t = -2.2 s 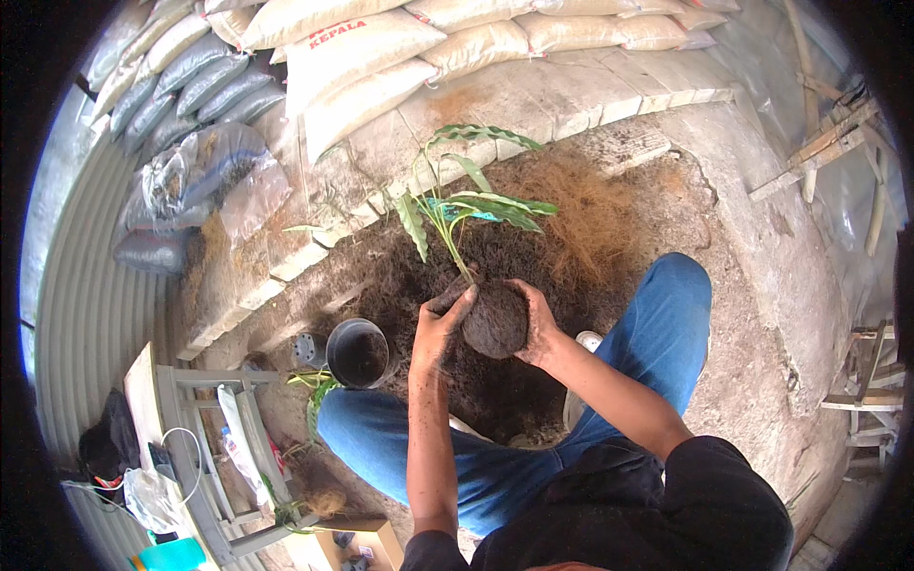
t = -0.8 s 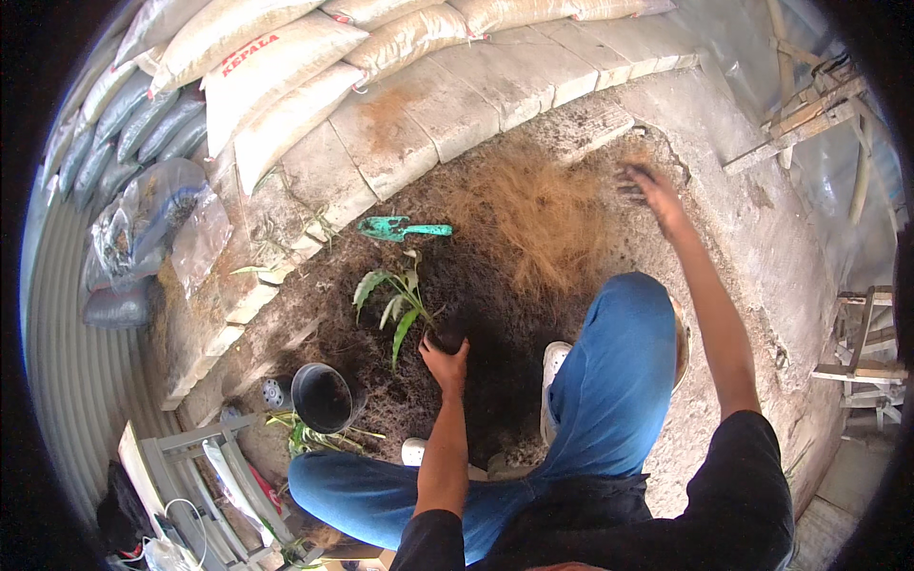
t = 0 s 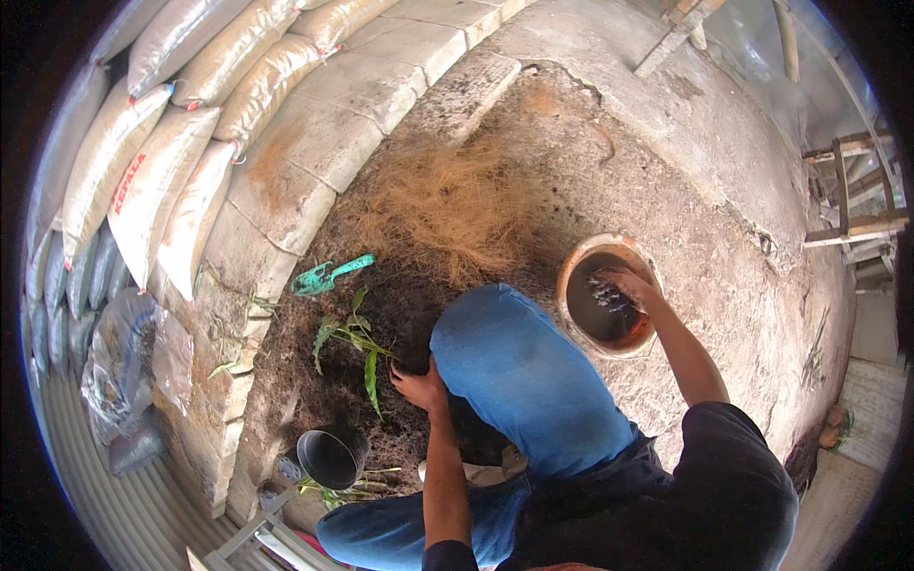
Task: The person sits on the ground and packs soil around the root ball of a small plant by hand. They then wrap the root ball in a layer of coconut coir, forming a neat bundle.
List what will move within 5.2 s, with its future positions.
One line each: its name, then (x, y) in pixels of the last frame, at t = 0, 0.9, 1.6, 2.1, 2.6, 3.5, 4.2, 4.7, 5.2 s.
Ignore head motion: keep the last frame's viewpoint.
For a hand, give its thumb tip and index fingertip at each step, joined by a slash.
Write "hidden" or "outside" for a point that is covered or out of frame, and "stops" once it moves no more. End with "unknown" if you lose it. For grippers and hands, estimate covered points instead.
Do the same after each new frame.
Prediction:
small leafy plant with soil root ball: (406, 357) (400, 366) (404, 368) (415, 362) (316, 365) stops
bunch of brown coconut coir: hidden hidden (436, 195) (423, 169) (264, 245) (338, 412) (338, 389) (357, 376) (337, 378)
left hand: (430, 358)/(392, 366) (438, 368)/(393, 380) (440, 374)/(399, 399) (446, 364)/(438, 385) (323, 335)/(341, 295) (305, 420)/(303, 384) (337, 391)/(337, 363) (326, 394)/(337, 364) (299, 426)/(298, 386)
right hand: (605, 274)/(596, 276) (527, 191)/(542, 177) (461, 239)/(459, 211) (453, 159)/(452, 153) (342, 315)/(324, 265) (312, 396)/(296, 381) (294, 404)/(280, 365) (188, 174)/(217, 134) (414, 114)/(430, 59)

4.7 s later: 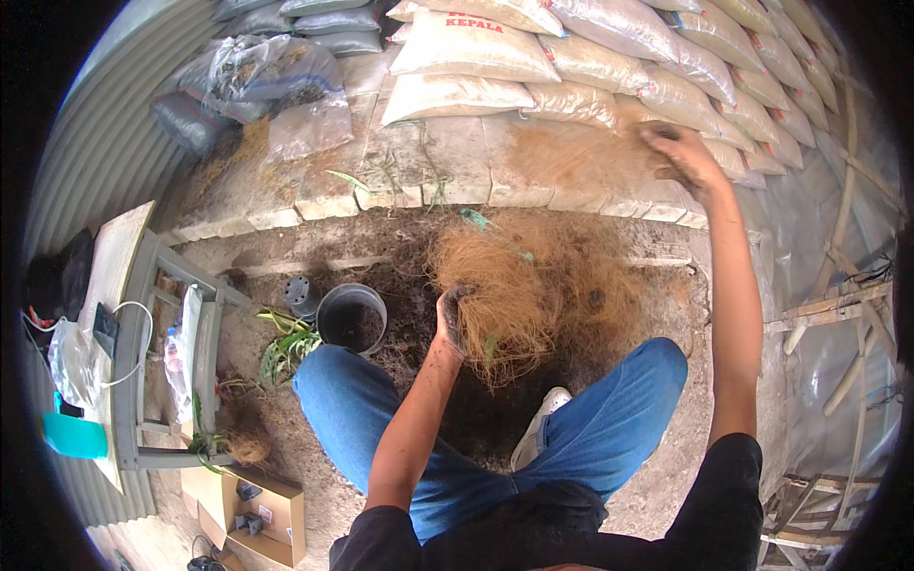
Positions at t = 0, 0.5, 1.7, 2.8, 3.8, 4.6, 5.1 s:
bunch of brown coconut coir: (494, 297) (486, 283) (475, 286) (520, 331) (520, 268) (523, 258) (564, 252)
left hand: (463, 281)/(488, 277) (415, 273)/(449, 255) (430, 285)/(464, 271) (490, 315)/(496, 295) (483, 269)/(482, 265) (443, 255)/(487, 256) (491, 297)/(508, 275)
right hand: (644, 133)/(643, 132) (665, 228)/(692, 215) (530, 291)/(541, 289) (538, 314)/(546, 269) (560, 268)/(569, 252) (580, 260)/(576, 254) (592, 271)/(602, 275)

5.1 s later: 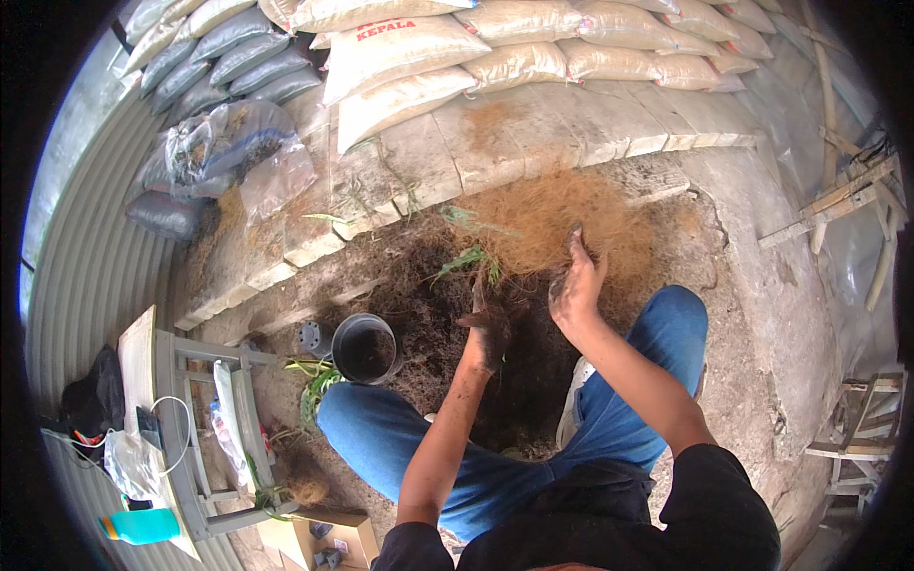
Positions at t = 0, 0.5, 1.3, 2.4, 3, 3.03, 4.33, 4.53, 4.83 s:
bunch of brown coconut coir: (536, 226) (451, 261) (501, 304) (500, 293) (427, 263) (423, 262) (498, 301) (504, 303) (518, 335)
left hand: (469, 297)/(488, 266) (451, 278)/(428, 265) (481, 303)/(466, 271) (478, 304)/(468, 281) (441, 272)/(429, 262) (439, 273)/(426, 262) (482, 308)/(483, 301) (471, 295)/(456, 289) (507, 315)/(491, 276)
right hand: (567, 238)/(585, 235) (532, 251)/(534, 261) (502, 303)/(504, 282) (520, 283)/(517, 263) (543, 251)/(553, 250) (551, 250)/(555, 259) (505, 309)/(503, 275) (515, 303)/(514, 275) (519, 335)/(512, 317)

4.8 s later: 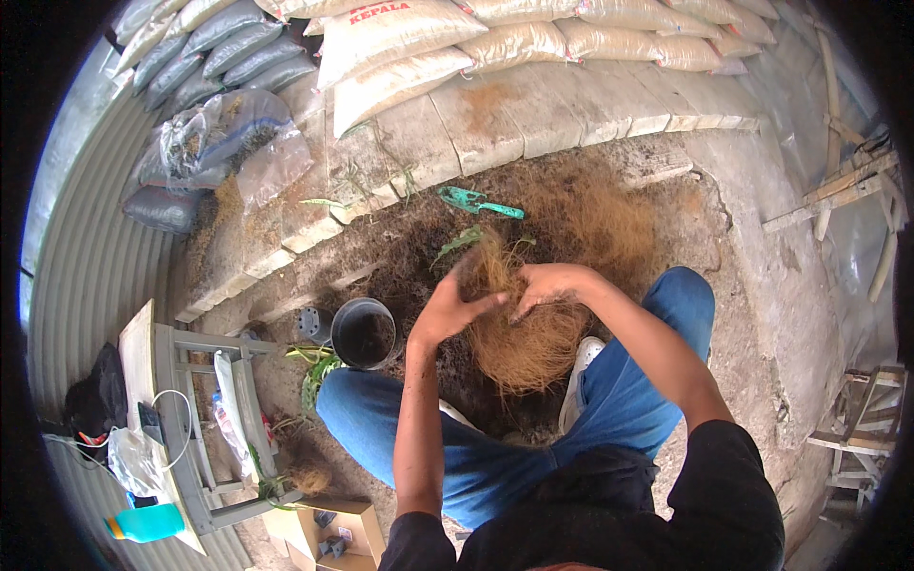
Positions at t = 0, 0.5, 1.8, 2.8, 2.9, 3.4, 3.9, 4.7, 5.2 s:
bunch of brown coconut coir: (517, 317) (523, 293) (504, 267) (514, 288) (513, 276) (503, 263) (502, 274) (508, 272) (489, 259)
left hand: (505, 297)/(489, 257) (496, 299)/(498, 287) (488, 280)/(482, 268) (499, 283)/(486, 263) (498, 279)/(480, 258) (476, 274)/(471, 265) (493, 298)/(484, 266) (503, 288)/(497, 271) (483, 263)/(473, 254)
right hand: (519, 318)/(511, 299) (512, 299)/(487, 263) (516, 283)/(514, 256) (513, 288)/(513, 258) (516, 276)/(516, 252) (530, 257)/(529, 243) (552, 234)/(568, 205) (515, 199)/(539, 153) (514, 265)/(516, 242)

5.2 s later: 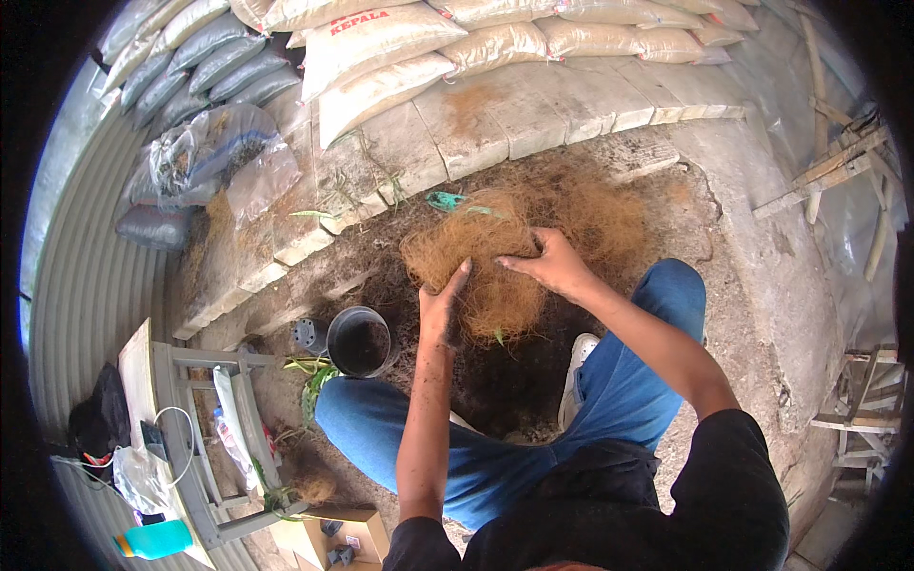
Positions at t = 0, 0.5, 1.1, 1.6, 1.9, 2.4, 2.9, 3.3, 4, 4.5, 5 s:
small leafy plant with soil root ball: (451, 245) (451, 245) (451, 245) (451, 245) (451, 245) (451, 245) (451, 245) (451, 245) (451, 245) (490, 313) (488, 259)
bunch of brown coconut coir: (478, 261) (482, 266) (491, 277) (475, 271) (466, 282) (438, 274) (443, 275) (429, 279) (376, 283) stops
left hand: (472, 266)/(462, 258) (460, 263)/(458, 259) (466, 276)/(465, 265) (413, 281)/(441, 258) (423, 282)/(449, 260) (413, 281)/(437, 258) (414, 283)/(435, 257) (391, 286)/(422, 254) (320, 307)/(346, 270) (327, 312)/(355, 273) (329, 297)/(350, 264)
right hand: (503, 266)/(504, 243) (514, 258)/(517, 242) (522, 272)/(518, 250) (508, 267)/(507, 242) (500, 237)/(524, 172) (451, 311)/(441, 285) (462, 314)/(451, 284) (452, 301)/(436, 274) (523, 268)/(539, 239) (481, 339)/(503, 294) (483, 276)/(507, 250)

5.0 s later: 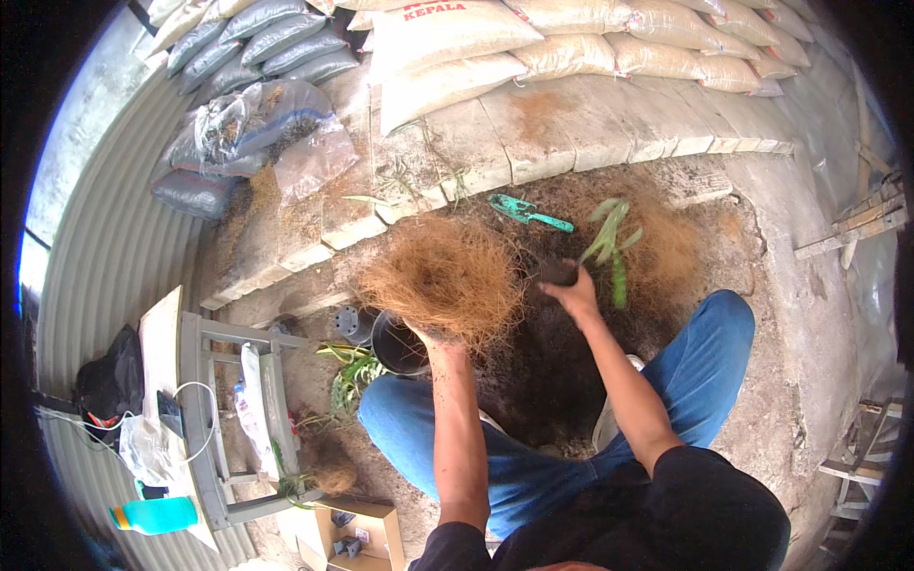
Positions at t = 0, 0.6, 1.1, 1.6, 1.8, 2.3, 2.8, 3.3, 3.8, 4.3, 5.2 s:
small leafy plant with soil root ball: (560, 271) (504, 229) (489, 264) (506, 253) (525, 256) (540, 271) (593, 208) (545, 271) (508, 272) (507, 267) (503, 285)
bunch of brown coconut coir: (440, 277) (487, 286) (486, 301) (493, 295) (484, 277) (510, 288) (559, 243) (534, 303) (530, 297) (526, 300) (528, 314)
left hand: (391, 289)/(417, 257) (437, 276)/(466, 245) (438, 268)/(473, 242) (441, 274)/(473, 247) (460, 275)/(485, 249) (474, 262)/(497, 243) (546, 293)/(506, 251) (555, 319)/(527, 256) (511, 308)/(495, 280) (471, 292)/(492, 284) (471, 289)/(495, 281)
right hand: (543, 286)/(567, 263) (498, 268)/(502, 202) (564, 237)/(573, 200) (511, 341)/(507, 291) (512, 300)/(538, 240) (528, 301)/(551, 248) (621, 215)/(604, 207) (553, 304)/(555, 237) (614, 252)/(581, 219) (586, 303)/(581, 260) (587, 301)/(596, 293)

